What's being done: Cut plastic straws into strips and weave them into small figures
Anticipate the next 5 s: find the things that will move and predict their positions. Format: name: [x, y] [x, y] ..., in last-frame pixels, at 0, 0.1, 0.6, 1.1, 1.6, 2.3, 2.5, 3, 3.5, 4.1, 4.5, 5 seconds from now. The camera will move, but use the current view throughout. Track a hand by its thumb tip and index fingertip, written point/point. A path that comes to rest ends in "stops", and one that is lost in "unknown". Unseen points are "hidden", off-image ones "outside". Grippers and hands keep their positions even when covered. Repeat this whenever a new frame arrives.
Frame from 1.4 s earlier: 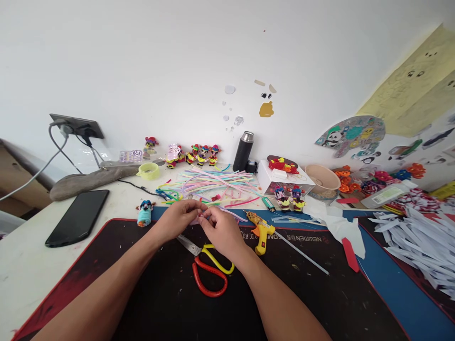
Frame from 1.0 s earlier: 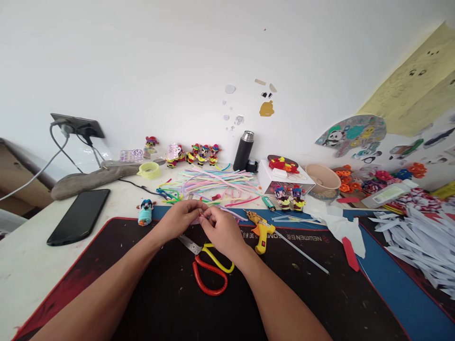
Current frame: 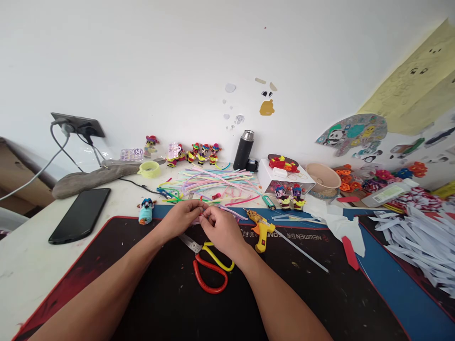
pink and red pipe cleaner figure: [198, 219] [198, 219] [198, 218] [199, 214] [196, 217] [195, 218] [197, 216] [199, 214] [199, 211] [200, 209] stops
left hand: [207, 209]/[212, 212] [207, 209]/[211, 212] [209, 205]/[209, 202] [205, 202]/[205, 199] [203, 201]/[207, 201] [202, 195]/[195, 208] [201, 197]/[200, 200] [204, 217]/[203, 214] [201, 205]/[200, 210] [205, 211]/[201, 217] [209, 205]/[202, 216] [207, 205]/[197, 217]

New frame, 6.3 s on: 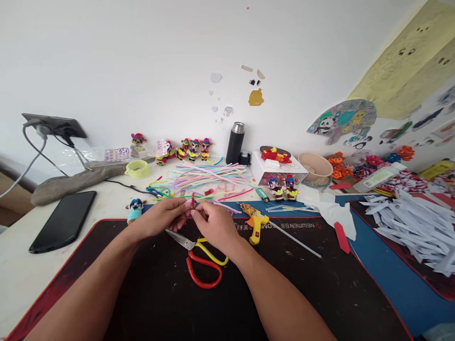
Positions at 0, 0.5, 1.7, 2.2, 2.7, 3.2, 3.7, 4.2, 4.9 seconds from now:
left hand: [196, 202]/[185, 220] [192, 200]/[180, 214] [187, 206]/[174, 214] [186, 208]/[171, 215] [187, 210]/[174, 218] [193, 195]/[192, 200] [198, 204]/[198, 200] [194, 200]/[192, 200] [191, 199]/[189, 200]
right hand: [193, 212]/[192, 216] [194, 209]/[194, 213] [191, 208]/[191, 212] [190, 210]/[190, 207] [190, 212]/[187, 207] [194, 205]/[196, 208] [196, 204]/[196, 207] [193, 207]/[193, 213] [196, 203]/[197, 209]

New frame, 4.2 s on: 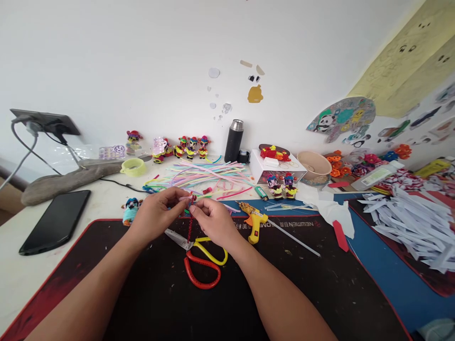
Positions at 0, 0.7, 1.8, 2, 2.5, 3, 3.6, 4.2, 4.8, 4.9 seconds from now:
left hand: [191, 199]/[189, 199] [189, 198]/[187, 199] [197, 199]/[190, 202] [197, 202]/[190, 202] [191, 200]/[181, 206] [189, 203]/[181, 209] [198, 208]/[197, 209] [194, 200]/[191, 205] [194, 195]/[186, 206] [195, 196]/[186, 206]
right hand: [190, 207]/[191, 212] [194, 202]/[195, 208] [191, 208]/[190, 214] [190, 208]/[190, 213] [190, 209]/[192, 213] [191, 209]/[193, 205] [196, 208]/[194, 203] [192, 208]/[191, 212] stops

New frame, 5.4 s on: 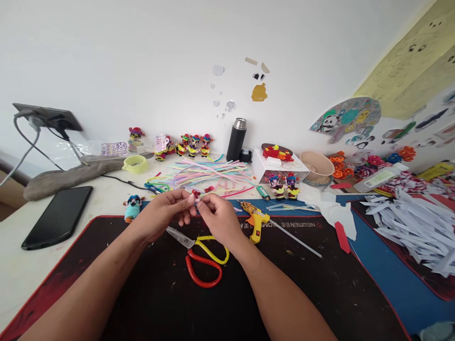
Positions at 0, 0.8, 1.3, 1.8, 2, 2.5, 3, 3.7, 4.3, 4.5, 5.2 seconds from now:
pink and red pipe cleaner figure: [196, 197] [195, 197] [195, 197] [194, 198] [194, 198] [193, 199] [193, 199] [191, 203] [189, 208] stops
left hand: [199, 197]/[194, 209] [202, 198]/[189, 214] [195, 197]/[186, 214] [194, 199]/[185, 212] [195, 199]/[183, 213] [194, 199]/[183, 211] [194, 201]/[183, 212] [191, 203]/[185, 212] [186, 209]/[180, 219] stops
right hand: [198, 203]/[198, 209] [197, 202]/[196, 209] [197, 202]/[196, 208] [197, 202]/[196, 209] [197, 202]/[196, 209] [197, 202]/[197, 209] [198, 202]/[198, 208] [194, 203]/[193, 210] [191, 209]/[184, 205] stops

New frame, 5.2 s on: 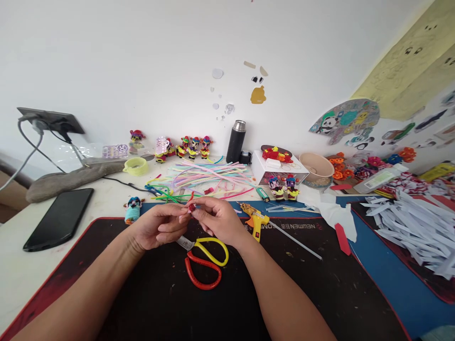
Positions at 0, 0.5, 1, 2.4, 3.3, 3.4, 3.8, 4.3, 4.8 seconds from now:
pink and red pipe cleaner figure: [190, 209] [197, 202] [191, 204] [187, 204] [186, 212] [186, 212] [188, 211] [189, 211] [193, 204]
left hand: [189, 210]/[180, 222] [200, 202]/[199, 201] [194, 201]/[195, 196] [190, 202]/[190, 195] [189, 211]/[189, 202] [188, 213]/[189, 204] [189, 211]/[189, 205] [191, 211]/[189, 207] [191, 199]/[191, 209]
right hand: [191, 211]/[184, 207] [197, 203]/[197, 204] [192, 208]/[193, 208] [192, 207]/[193, 212] [186, 213]/[194, 210] [185, 215]/[192, 210] [186, 213]/[191, 210] [188, 212]/[192, 210] [195, 205]/[198, 208]

